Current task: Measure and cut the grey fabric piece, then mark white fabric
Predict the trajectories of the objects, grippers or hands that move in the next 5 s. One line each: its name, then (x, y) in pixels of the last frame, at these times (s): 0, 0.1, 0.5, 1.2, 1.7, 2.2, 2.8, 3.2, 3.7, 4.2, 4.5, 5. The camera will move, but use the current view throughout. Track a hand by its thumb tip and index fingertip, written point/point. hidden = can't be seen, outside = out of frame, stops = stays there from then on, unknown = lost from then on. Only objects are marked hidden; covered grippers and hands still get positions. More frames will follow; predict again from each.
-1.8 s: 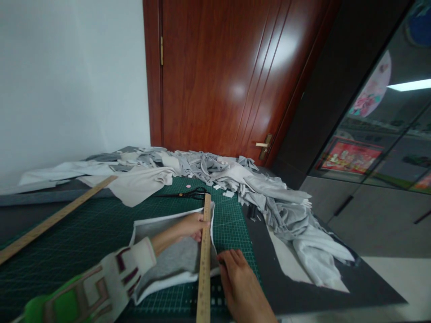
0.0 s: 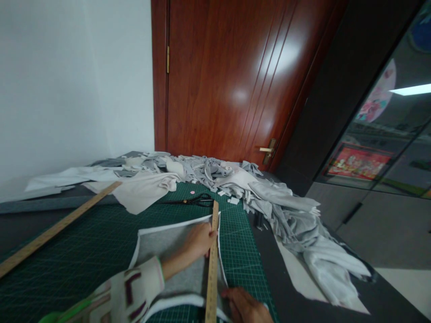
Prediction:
short wooden ruler: (213, 265) (213, 264) (213, 264) (214, 260) (214, 257) (212, 254) (209, 252) (209, 253) (210, 253) (213, 251) stops
grey fabric piece: hidden (180, 264) (180, 264) (181, 255) stops
left hand: (219, 231)/(214, 240) (218, 232)/(213, 241) (216, 234)/(212, 241) (216, 243)/(219, 224) (219, 244)/(216, 216) (217, 246)/(214, 218) (215, 241)/(214, 215) (216, 237)/(212, 214) (218, 240)/(216, 218) (219, 244)/(218, 222) stops

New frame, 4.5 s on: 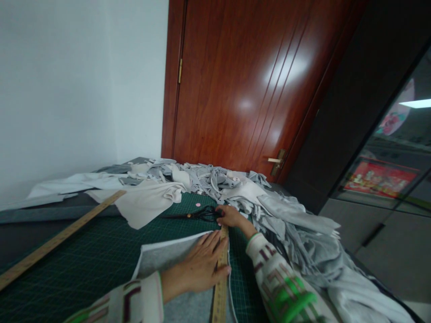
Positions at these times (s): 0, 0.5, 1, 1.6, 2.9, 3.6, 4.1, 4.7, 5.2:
pink tailor's chalk: (220, 224) (220, 224) (220, 223) (220, 224) (230, 242) (228, 233) stops
left hand: (229, 271)/(227, 240) (229, 271)/(228, 240) (229, 270)/(226, 238) (228, 269)/(227, 238) (225, 267)/(224, 238) (225, 265)/(224, 237) (225, 266)/(222, 233) (224, 265)/(221, 232) (222, 265)/(223, 236)
right hand: (219, 221)/(215, 211) (224, 214)/(221, 216) (224, 226)/(220, 224) (218, 222)/(219, 223) (232, 242)/(232, 244) (229, 231)/(230, 234) stops

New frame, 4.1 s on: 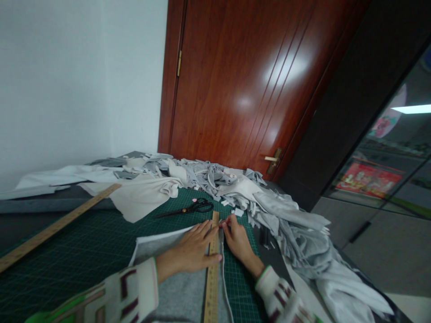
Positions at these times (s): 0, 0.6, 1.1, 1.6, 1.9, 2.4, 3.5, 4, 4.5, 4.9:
short wooden ruler: (213, 272) (212, 271) (212, 269) (211, 270) (211, 270) (211, 267) (217, 262) (217, 263) (218, 267) (219, 271)
pink tailor's chalk: (224, 225) (222, 224) (221, 226) (221, 226) (222, 224) (225, 224) (226, 222) (226, 222) (225, 233) (227, 244)
left hand: (219, 259)/(218, 228) (219, 259)/(217, 227) (216, 259)/(218, 231) (216, 258)/(217, 231) (218, 253)/(216, 228) (218, 248)/(216, 227) (223, 244)/(221, 224) (219, 247)/(222, 229) (219, 273)/(220, 229) (221, 277)/(221, 228)
right hand: (224, 223)/(224, 225) (223, 223)/(223, 225) (222, 225)/(223, 228) (222, 225)/(222, 227) (224, 224)/(223, 227) (227, 224)/(227, 227) (226, 220)/(227, 223) (227, 221)/(228, 223) (225, 231)/(226, 233) (228, 241)/(229, 244)

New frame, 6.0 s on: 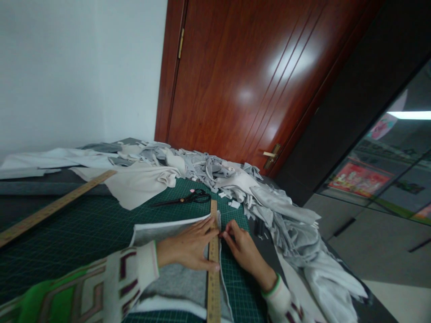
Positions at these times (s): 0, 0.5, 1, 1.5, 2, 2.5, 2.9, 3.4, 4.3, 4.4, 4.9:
pink tailor's chalk: (224, 234) (224, 236) (226, 263) (231, 261) (224, 223) (222, 217) (219, 214) (219, 217) (219, 230) stops
left hand: (217, 274)/(219, 232) (218, 277)/(217, 226) (218, 278)/(218, 226) (219, 277)/(216, 224) (219, 265)/(216, 225) (219, 258)/(216, 225) unknown
right hand: (225, 233)/(225, 235) (225, 236)/(225, 239) (226, 264)/(225, 267) (230, 257)/(232, 262) (223, 217)/(226, 222) (220, 212)/(221, 219) (218, 212)/(220, 219) (219, 216)/(219, 221) (222, 232)/(220, 239) (221, 232)/(220, 240) (221, 234)/(221, 243)

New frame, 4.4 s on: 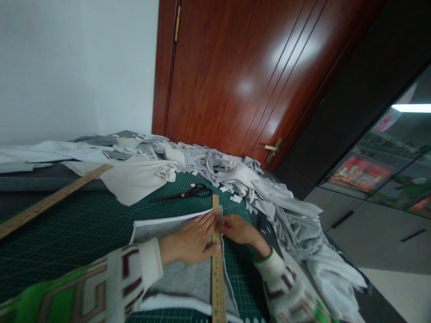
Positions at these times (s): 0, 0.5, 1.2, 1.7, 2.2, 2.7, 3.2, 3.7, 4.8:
short wooden ruler: (217, 254) (217, 254) (217, 254) (217, 254) (217, 254) (217, 254) (217, 254) (217, 254) (191, 251)
pink tailor's chalk: (221, 224) (222, 227) (222, 245) (224, 271) (225, 280) (227, 276) (225, 275) (227, 302) (233, 245)
left hand: (220, 247)/(218, 222) (220, 247)/(218, 222) (219, 249)/(218, 221) (218, 247)/(219, 220) (220, 247)/(219, 220) (220, 246)/(219, 219) (220, 247)/(219, 220) (221, 247)/(219, 220) (210, 247)/(217, 223)
right hand: (223, 227)/(222, 234) (224, 229)/(224, 238) (224, 246)/(225, 254) (228, 270)/(231, 277) (230, 283)/(233, 288) (231, 275)/(232, 284) (229, 274)/(226, 284) (230, 301)/(229, 313) (233, 243)/(231, 253)

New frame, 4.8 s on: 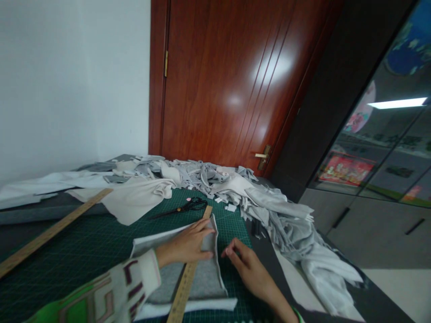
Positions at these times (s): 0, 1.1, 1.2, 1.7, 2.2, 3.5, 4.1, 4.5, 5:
black tailor's scissors: (184, 208) (184, 208) (184, 208) (184, 208) (184, 208) (184, 208) (181, 211) (179, 212) (192, 205)
pink tailor's chalk: (227, 252) (225, 251) (224, 250) (220, 234) (220, 236) (215, 209) hidden hidden hidden
left hand: (209, 258)/(214, 234) (212, 267)/(213, 227) (212, 266)/(213, 227) (214, 265)/(217, 228) (216, 261)/(215, 224) (216, 262)/(215, 223) stops
right hand: (226, 250)/(226, 260) (224, 248)/(223, 257) (223, 247)/(223, 255) (219, 234)/(218, 239) (222, 234)/(219, 239) (214, 208)/(217, 210) (199, 206)/(193, 204) (194, 209)/(193, 207) (211, 211)/(214, 212)

